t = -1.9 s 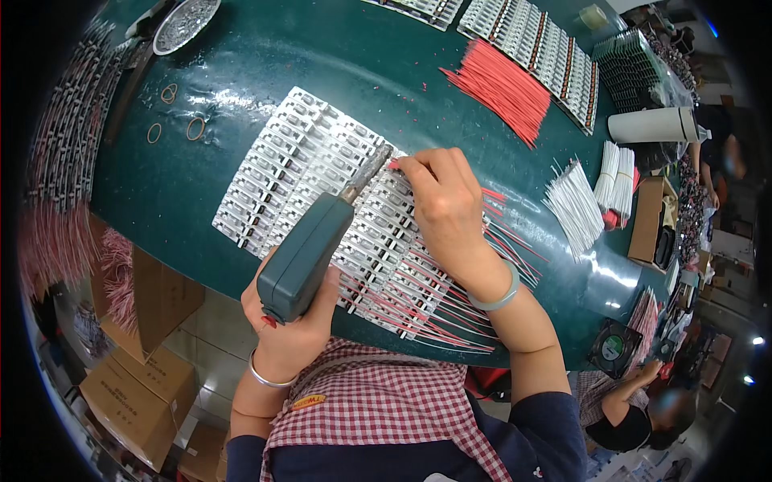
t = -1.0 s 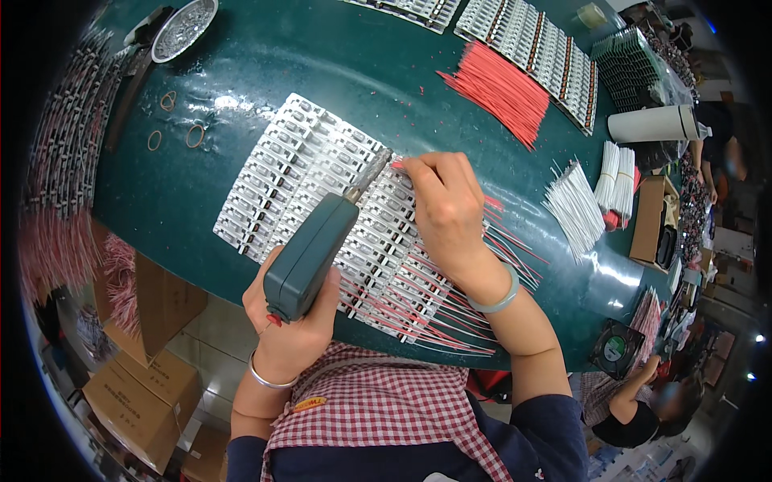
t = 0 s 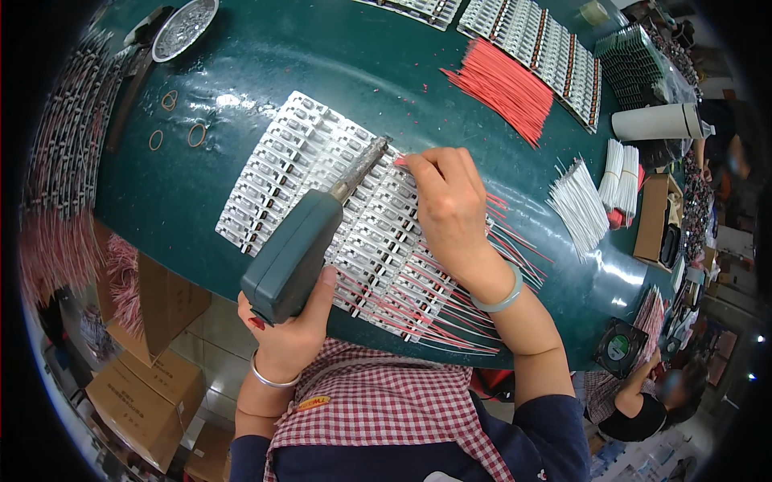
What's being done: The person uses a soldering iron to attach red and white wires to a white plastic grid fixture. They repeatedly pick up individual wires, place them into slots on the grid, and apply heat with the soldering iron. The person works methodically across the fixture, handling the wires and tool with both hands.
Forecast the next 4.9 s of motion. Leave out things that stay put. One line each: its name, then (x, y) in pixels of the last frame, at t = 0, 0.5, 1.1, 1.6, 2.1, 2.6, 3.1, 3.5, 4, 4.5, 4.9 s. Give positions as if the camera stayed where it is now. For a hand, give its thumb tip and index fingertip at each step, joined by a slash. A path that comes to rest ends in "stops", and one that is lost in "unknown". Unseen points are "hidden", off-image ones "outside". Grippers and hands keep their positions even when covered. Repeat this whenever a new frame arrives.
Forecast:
dark green soldering gun: (302, 243) (311, 249) (319, 253) (305, 256) (298, 262) (307, 266) (312, 264) (299, 267) (300, 277) stops
bunch of red wires: (401, 163) (399, 168) (395, 172) (394, 172) (394, 174) (388, 181) (388, 182) (386, 183) (383, 189) stops
left hand: (330, 272)/(314, 256) (335, 278)/(318, 263) (331, 280)/(321, 265) (324, 281)/(312, 265) (322, 287)/(308, 275) (326, 291)/(309, 273) (328, 291)/(311, 275) (321, 294)/(304, 280) (318, 302)/(301, 288) stops
right hand: (424, 181)/(415, 160) (420, 188)/(413, 165) (418, 189)/(409, 169) (415, 190)/(408, 170) (416, 193)/(410, 172) (414, 200)/(402, 178) (412, 200)/(402, 178) (410, 200)/(402, 181) (406, 207)/(398, 187) stops

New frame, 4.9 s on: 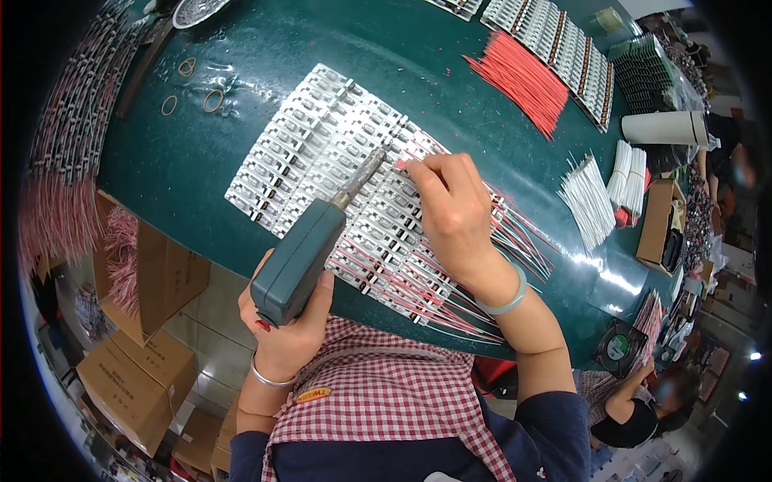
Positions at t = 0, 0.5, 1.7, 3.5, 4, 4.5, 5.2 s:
dark green soldering gun: (306, 251) (311, 251) (319, 249) (308, 264) (298, 271) (303, 272) (304, 273)
bunch of red wires: (402, 166) (401, 168) (402, 169) (395, 175) (394, 178) (388, 184) (389, 185)
left hand: (326, 278)/(308, 262) (327, 277)/(311, 262) (330, 276)/(320, 261) (323, 287)/(311, 276) (316, 296)/(302, 279) (319, 297)/(305, 282) (318, 298)/(307, 284)
right hand: (422, 187)/(415, 166) (420, 188)/(415, 167) (419, 190)/(415, 165) (412, 196)/(407, 176) (415, 201)/(406, 178) (410, 205)/(401, 186) (409, 206)/(400, 187)

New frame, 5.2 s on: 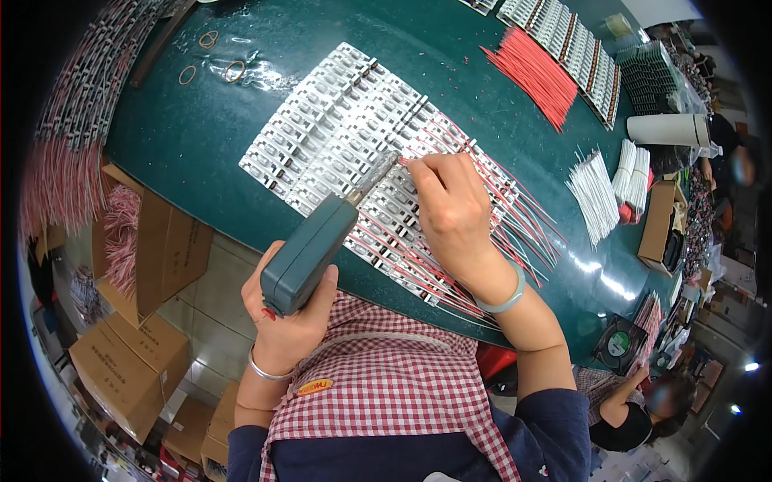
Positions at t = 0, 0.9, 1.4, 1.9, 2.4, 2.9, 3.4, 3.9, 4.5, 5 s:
dark green soldering gun: (316, 245) (309, 253) (309, 252) (314, 250) (295, 256) (297, 260) (304, 262) (271, 261) (259, 239) (257, 234)
bunch of red wires: (405, 163) (401, 169) (399, 168) (399, 169) (399, 168) (396, 181) (393, 178) (393, 179) hidden hidden
left hand: (329, 271)/(318, 255) (320, 279)/(310, 263) (322, 280)/(309, 266) (323, 280)/(314, 266) (316, 283)/(304, 272) (315, 284)/(303, 270) (317, 286)/(305, 274) (304, 291)/(287, 267) (292, 275)/(262, 227) (293, 275)/(267, 234)
right hand: (424, 185)/(417, 165) (420, 190)/(412, 172) (418, 182)/(409, 172) (419, 190)/(411, 173) (418, 188)/(410, 173) (409, 195)/(404, 185) (409, 190)/(402, 181) (407, 197)/(401, 182) (521, 91)/(526, 89) (518, 69)/(523, 65)

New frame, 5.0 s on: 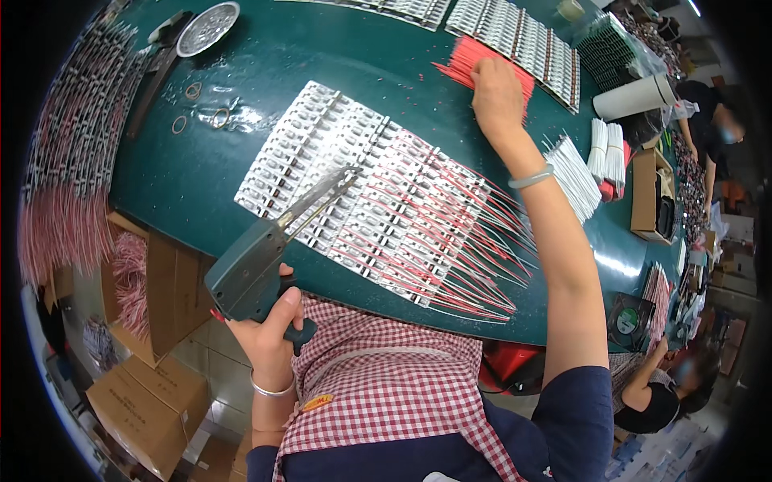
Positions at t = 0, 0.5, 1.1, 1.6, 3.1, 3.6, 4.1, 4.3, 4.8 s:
dark green soldering gun: (256, 259) (250, 267) (285, 292) (290, 294) (266, 296) (282, 299) (291, 296) (284, 300) (233, 269)
few thin red wires: (475, 72) (392, 185) (373, 212) (372, 210) hidden (366, 219) (365, 217) (365, 216) (369, 221)
left hand: (291, 292)/(265, 258) (284, 290)/(261, 257) (308, 312)/(295, 297) (309, 310)/(297, 297) (293, 311)/(278, 296) (303, 313)/(291, 301) (307, 314)/(297, 303) (305, 314)/(293, 303) (256, 306)/(259, 269)
right hand: (475, 75)/(479, 70) (407, 193)/(404, 188) (390, 223)/(387, 216) (392, 221)/(385, 215) (482, 246)/(474, 234) (382, 226)/(375, 220) stops

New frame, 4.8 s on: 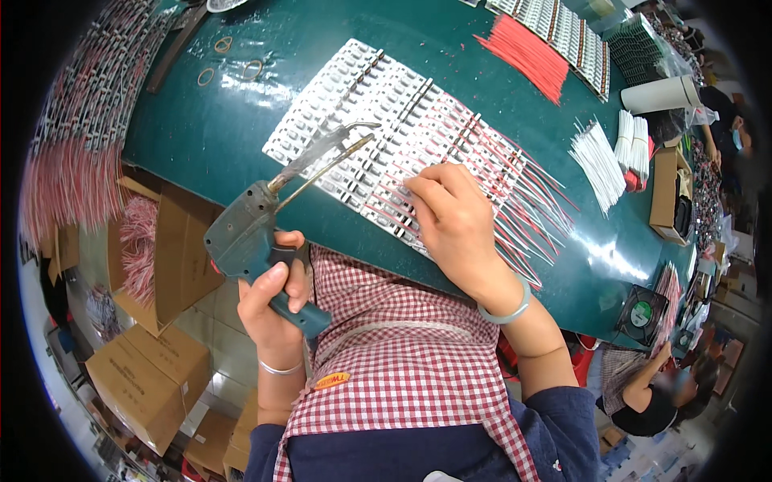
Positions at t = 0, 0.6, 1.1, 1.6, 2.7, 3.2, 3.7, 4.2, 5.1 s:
dark green soldering gun: (252, 225) (268, 208) (282, 197) (266, 201) (340, 176) (367, 170) (346, 178) (338, 185) (355, 186)
bunch of white wires: hidden hidden (578, 161) (547, 107) (447, 111) (444, 112) (443, 113) (440, 116) (436, 121)
left hand: (275, 267)/(280, 228) (275, 252)/(289, 224) (297, 252)/(309, 220) (280, 253)/(293, 221) (366, 208)/(351, 186) (378, 196)/(370, 181) (372, 202)/(357, 183) (365, 211)/(350, 189) (368, 213)/(360, 194)
right hand: (419, 196)/(413, 186) (553, 114)/(561, 94) (583, 165)/(584, 163) (568, 122)/(562, 114) (464, 133)/(457, 110) (462, 136)/(457, 111) (462, 136)/(457, 111) (460, 144)/(454, 117) (455, 146)/(451, 120)

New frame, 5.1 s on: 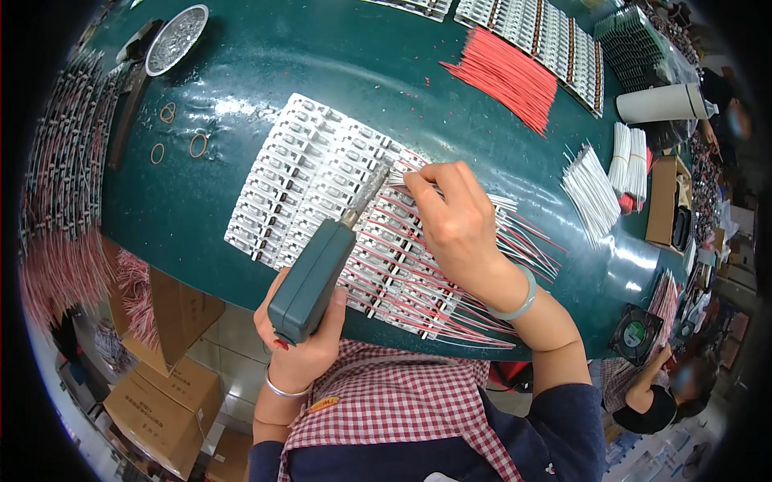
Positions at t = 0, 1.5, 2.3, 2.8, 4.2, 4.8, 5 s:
dark green soldering gun: (320, 269) (310, 285) (312, 293) (308, 297) (308, 303) (294, 313) (301, 312)
bunch of white wires: (401, 180) (395, 192) (390, 198) (388, 199) (384, 210) (381, 215) (378, 218)
left hand: (336, 294)/(325, 277) (331, 307)/(320, 293) (331, 315)/(318, 300) (326, 319)/(315, 308) (326, 326)/(314, 312) (320, 333)/(303, 316) (322, 334)/(307, 317)
right hand: (424, 204)/(416, 179) (420, 213)/(412, 188) (416, 220)/(402, 195) (414, 222)/(402, 197) (409, 233)/(398, 208) (405, 241)/(396, 217) (404, 241)/(394, 216)

